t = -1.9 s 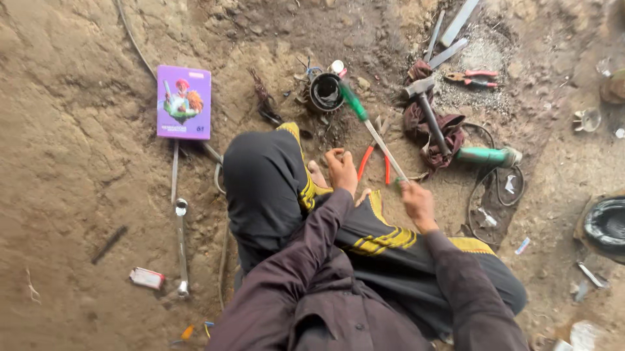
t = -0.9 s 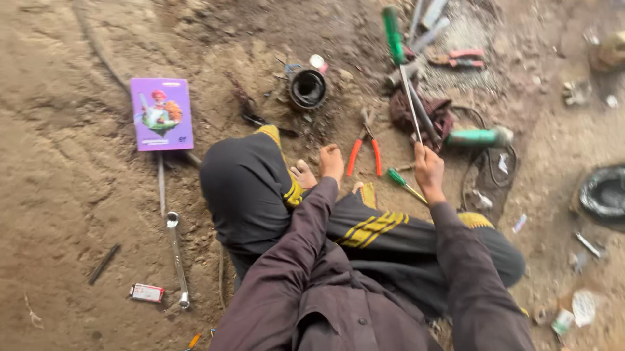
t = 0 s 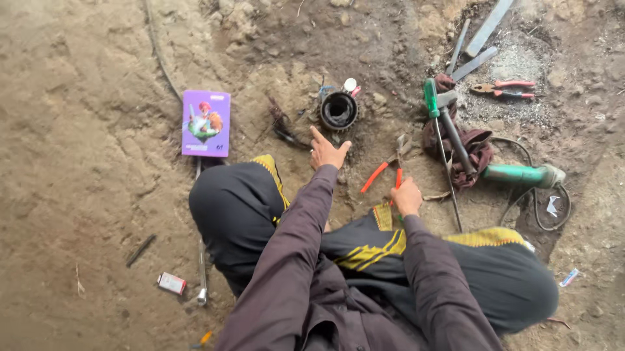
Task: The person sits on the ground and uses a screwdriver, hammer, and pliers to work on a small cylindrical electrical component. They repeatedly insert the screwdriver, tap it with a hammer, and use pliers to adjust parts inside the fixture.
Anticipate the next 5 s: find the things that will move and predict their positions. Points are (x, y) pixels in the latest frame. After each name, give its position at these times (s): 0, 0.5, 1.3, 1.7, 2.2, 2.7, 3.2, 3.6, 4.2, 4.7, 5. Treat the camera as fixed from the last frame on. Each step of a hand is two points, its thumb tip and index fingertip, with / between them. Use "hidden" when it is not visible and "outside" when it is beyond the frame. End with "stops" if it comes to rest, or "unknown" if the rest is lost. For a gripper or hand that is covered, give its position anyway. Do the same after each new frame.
long orange-handled cutting pliers: (393, 168) (400, 157) (362, 167) (364, 161) (365, 157) (365, 160) (359, 157) (365, 161) (364, 160) (356, 154) (368, 159)
left hand: (349, 142)/(308, 128) (336, 145)/(302, 123) (369, 169)/(373, 168) (369, 171)/(375, 166) (372, 167)/(379, 163) (372, 171)/(379, 166) (360, 169)/(361, 165) (374, 173)/(379, 170) (371, 173)/(375, 169) (362, 166)/(360, 162) (376, 172)/(381, 170)
right hand: (391, 183)/(405, 179) (397, 172)/(396, 177) (370, 167)/(362, 173) (373, 161)/(368, 164) (373, 149)/(380, 161) (372, 153)/(376, 158) (367, 163)/(369, 159) (375, 158)/(378, 160) (372, 160)/(374, 164) (363, 165)/(365, 158) (379, 156)/(381, 157)

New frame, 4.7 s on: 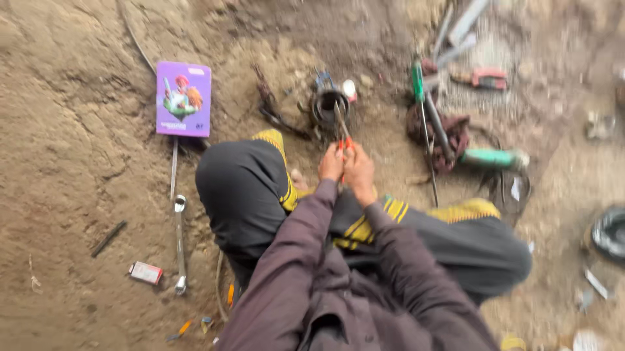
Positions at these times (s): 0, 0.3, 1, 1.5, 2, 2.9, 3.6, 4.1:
long orange-handled cutting pliers: (344, 137) (356, 143) (349, 142) (342, 135) (346, 140) stops
left hand: (347, 150)/(344, 146) (361, 156)/(365, 154) (360, 152)/(358, 153) (347, 133)/(351, 134) (358, 132)/(358, 145) (364, 152)/(356, 158) (364, 134)/(358, 146) (365, 141)/(362, 153)
right hand: (350, 148)/(351, 141) (366, 139)/(366, 140) (352, 146)/(355, 152) (341, 135)/(345, 137) (345, 163)/(348, 162) (348, 161)/(344, 162) (343, 151)/(341, 157) (343, 149)/(341, 159)

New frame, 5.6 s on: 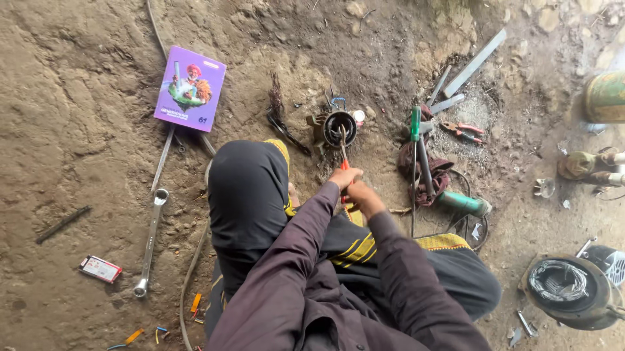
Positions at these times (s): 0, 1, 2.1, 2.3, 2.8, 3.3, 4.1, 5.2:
long orange-handled cutting pliers: (345, 162) (344, 165) (348, 162) (348, 162) (348, 164) (339, 162) (342, 161) (366, 154)
left hand: (366, 168)/(359, 177) (361, 175)/(347, 178) (370, 162)/(360, 168) (371, 162)/(362, 172) (370, 169)/(349, 171) (359, 170)/(345, 174) (342, 148)/(350, 169) (379, 188)/(378, 194)
right hand: (336, 180)/(334, 182) (341, 176)/(335, 184) (343, 177)/(339, 183) (344, 176)/(337, 184) (349, 178)/(340, 181) (335, 178)/(328, 187) (343, 185)/(348, 188) (368, 209)/(358, 203)

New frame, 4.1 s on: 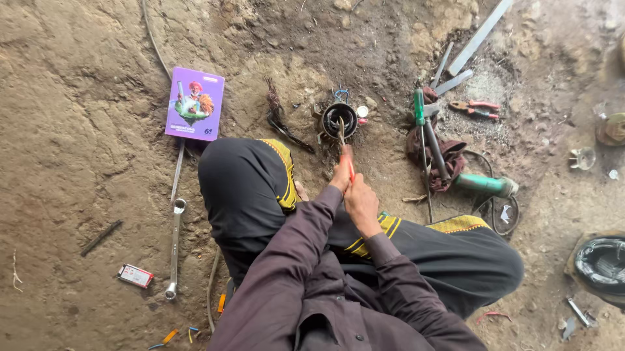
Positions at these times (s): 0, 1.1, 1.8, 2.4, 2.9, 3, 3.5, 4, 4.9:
long orange-handled cutting pliers: (346, 154) (366, 144) (364, 177) (372, 167) (355, 168) (355, 167) (351, 156) (352, 153) (350, 149)
left hand: (343, 141)/(357, 161) (383, 176)/(385, 183) (375, 181)/(372, 186) (377, 163)/(385, 174) (361, 160)/(367, 173) (357, 155)/(364, 172) (346, 150)/(360, 161) (346, 155)/(361, 167) (344, 153)/(355, 161)
right hand: (348, 178)/(354, 180) (375, 198)/(365, 194) (349, 209)/(344, 214) (370, 194)/(367, 178) (353, 186)/(349, 182) (351, 186)/(349, 183) (349, 177)/(346, 175) (351, 166)/(350, 172) (351, 158)/(349, 165)

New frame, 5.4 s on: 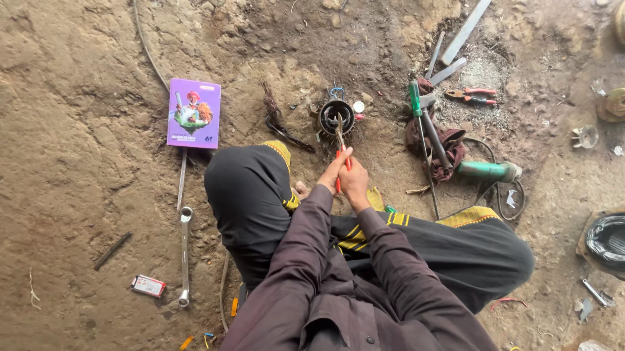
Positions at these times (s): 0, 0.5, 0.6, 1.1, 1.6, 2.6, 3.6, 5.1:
left hand: (351, 143)/(358, 157) (365, 168)/(356, 170) (362, 166)/(352, 167) (352, 168)/(345, 173) (357, 161)/(349, 168) (353, 155)/(348, 167) (358, 143)/(351, 156) (366, 149)/(353, 158)
right hand: (342, 157)/(344, 158) (328, 173)/(324, 177) (330, 167)/(323, 174) (335, 167)/(326, 172) (338, 163)/(329, 167) (363, 155)/(341, 176) (359, 149)/(339, 170) (338, 156)/(332, 169)

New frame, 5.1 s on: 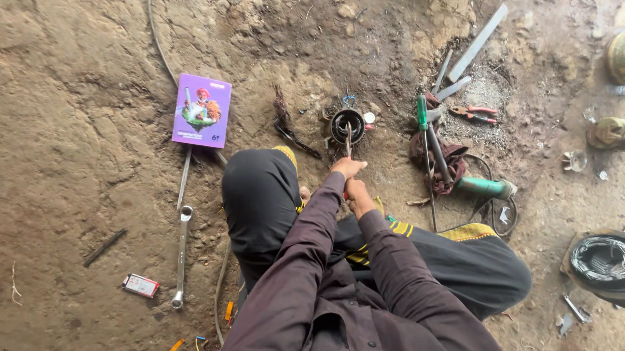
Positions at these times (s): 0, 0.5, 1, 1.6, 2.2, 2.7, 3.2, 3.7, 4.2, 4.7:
left hand: (371, 159)/(357, 167) (370, 169)/(360, 173) (364, 162)/(361, 166) (367, 167)/(360, 171) (366, 171)/(354, 172) (363, 156)/(350, 167) (359, 166)/(347, 171) (360, 162)/(349, 168) (361, 157)/(353, 167) (357, 162)/(353, 169)
right hand: (344, 164)/(337, 177) (344, 170)/(344, 181) (344, 176)/(337, 180) (342, 174)/(333, 180) (343, 179)/(336, 180) (366, 159)/(345, 170) (373, 167)/(350, 178) (369, 163)/(350, 174) (375, 154)/(349, 166) (376, 159)/(356, 174)

